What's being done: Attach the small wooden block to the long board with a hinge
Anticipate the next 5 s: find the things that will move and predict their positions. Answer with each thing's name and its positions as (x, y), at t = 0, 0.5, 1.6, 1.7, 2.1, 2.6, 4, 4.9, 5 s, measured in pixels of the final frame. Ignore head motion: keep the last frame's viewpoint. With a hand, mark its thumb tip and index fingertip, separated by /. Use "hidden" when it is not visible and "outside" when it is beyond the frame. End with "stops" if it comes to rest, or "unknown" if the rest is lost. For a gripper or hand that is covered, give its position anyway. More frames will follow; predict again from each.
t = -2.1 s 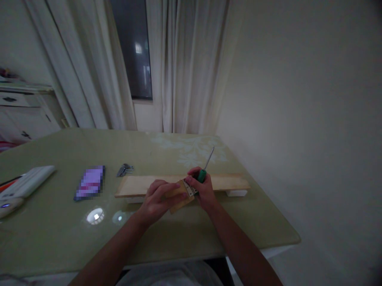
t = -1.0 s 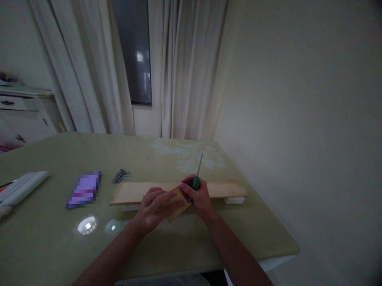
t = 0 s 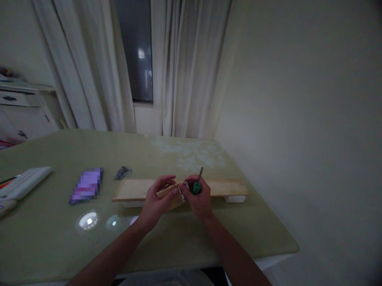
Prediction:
small wooden block: (171, 196) (167, 192) (166, 193) (166, 193) (166, 193) (167, 192) stops
small metal hinge: (182, 191) (179, 186) (177, 188) (177, 188) (179, 188) (180, 186) (180, 184) stops
left hand: (177, 188)/(174, 178) (176, 187)/(170, 177) (175, 188)/(170, 179) (176, 188)/(170, 179) (175, 188)/(171, 181) (173, 184)/(170, 178) (178, 189)/(175, 185) stops

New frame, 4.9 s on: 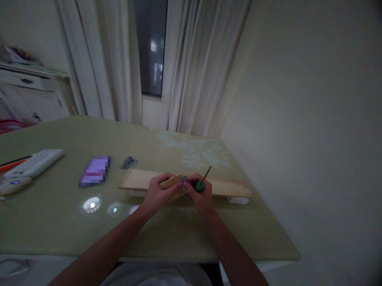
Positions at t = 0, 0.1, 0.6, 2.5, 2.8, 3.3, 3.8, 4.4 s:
green-handled screwdriver: (203, 181) (203, 180) (200, 176) (132, 162) (161, 140) (213, 174) (214, 172) (200, 184)
small wooden block: (171, 184) (172, 184) (168, 179) (104, 153) (127, 154) (177, 171) (175, 176) (173, 178)
small metal hinge: (184, 180) (185, 179) (181, 174) (110, 144) (136, 148) (188, 172) (186, 176) (184, 176)
small screw: hidden hidden hidden hidden hidden (193, 169) (193, 170) (185, 173)
left hand: (184, 184)/(179, 183) (184, 183)/(180, 183) (179, 174)/(175, 176) (110, 146)/(97, 148) (134, 151)/(128, 152) (187, 170)/(182, 172) (186, 175)/(181, 178) (184, 175)/(181, 178)
right hand: (184, 183)/(187, 184) (184, 183)/(187, 183) (183, 176)/(185, 176) (136, 167)/(136, 164) (155, 148)/(157, 150) (193, 170)/(193, 171) (193, 171)/(198, 165) (188, 175)/(187, 173)

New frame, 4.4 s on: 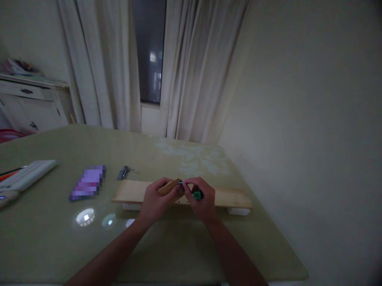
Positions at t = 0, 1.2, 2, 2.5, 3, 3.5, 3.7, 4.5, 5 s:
green-handled screwdriver: (198, 195) (193, 191) (197, 188) (198, 189) (198, 190) (196, 195) (194, 195) (192, 190) (194, 186)
left hand: (181, 185)/(177, 188) (175, 187)/(174, 180) (172, 189)/(176, 187) (173, 193)/(178, 193) (173, 190)/(176, 189) (176, 186)/(172, 182) stops
right hand: (185, 186)/(184, 184) (178, 188)/(178, 187) (174, 191)/(178, 189) (178, 190)/(180, 189) (178, 190)/(181, 193) (180, 188)/(179, 186) (180, 188)/(178, 187) (178, 186)/(177, 184) (178, 184)/(179, 184)

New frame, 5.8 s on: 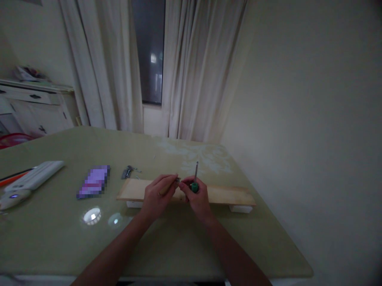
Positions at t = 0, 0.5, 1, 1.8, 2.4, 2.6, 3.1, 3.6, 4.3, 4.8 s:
green-handled screwdriver: (195, 182) (195, 182) (195, 182) (180, 185) (184, 182) stops
small wooden block: (167, 187) (167, 188) (169, 187) (152, 177) stops
small metal hinge: (178, 180) (178, 182) (179, 181) (162, 170) stops
left hand: (175, 183)/(178, 177) (176, 185)/(179, 182) (174, 184)/(177, 181) (157, 172)/(159, 169) (156, 175)/(162, 171) stops
right hand: (179, 183)/(182, 183) (178, 184)/(181, 184) (178, 185)/(182, 184) (182, 187)/(182, 186) (183, 186)/(188, 183) stops

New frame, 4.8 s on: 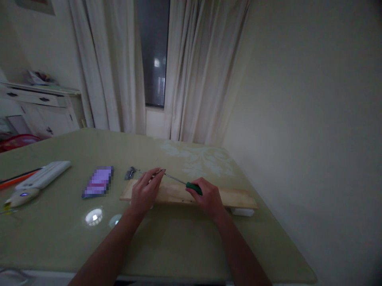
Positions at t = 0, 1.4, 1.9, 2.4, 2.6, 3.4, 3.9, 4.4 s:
green-handled screwdriver: (186, 184) (184, 185) (185, 187) (186, 187) (185, 187) (186, 181) (184, 176) (185, 174)
right hand: (186, 189)/(190, 187) (185, 190)/(187, 188) (185, 191)/(188, 189) (184, 192)/(189, 188) (185, 191)/(188, 191) (187, 189)/(191, 187) (188, 182)/(188, 181) (189, 178)/(190, 178)

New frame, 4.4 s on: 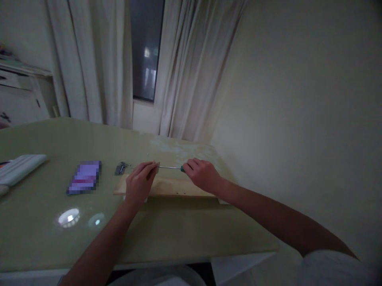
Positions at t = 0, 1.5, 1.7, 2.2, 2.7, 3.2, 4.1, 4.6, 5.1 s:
green-handled screwdriver: (180, 168) (177, 170) (172, 176) (174, 176) (175, 175) (172, 174) stops
small metal hinge: (157, 167) (153, 166) (151, 164) (153, 166) (153, 165) (152, 165) (151, 165) stops
small screw: (159, 167) (155, 166) (153, 165) (154, 166) (154, 165) (153, 166) (153, 166) (152, 165) (150, 164)
right hand: (184, 172)/(184, 173) (182, 174)/(181, 172) (176, 174)/(177, 184) (175, 175)/(177, 182) (174, 175)/(177, 184) (174, 175)/(177, 182) stops

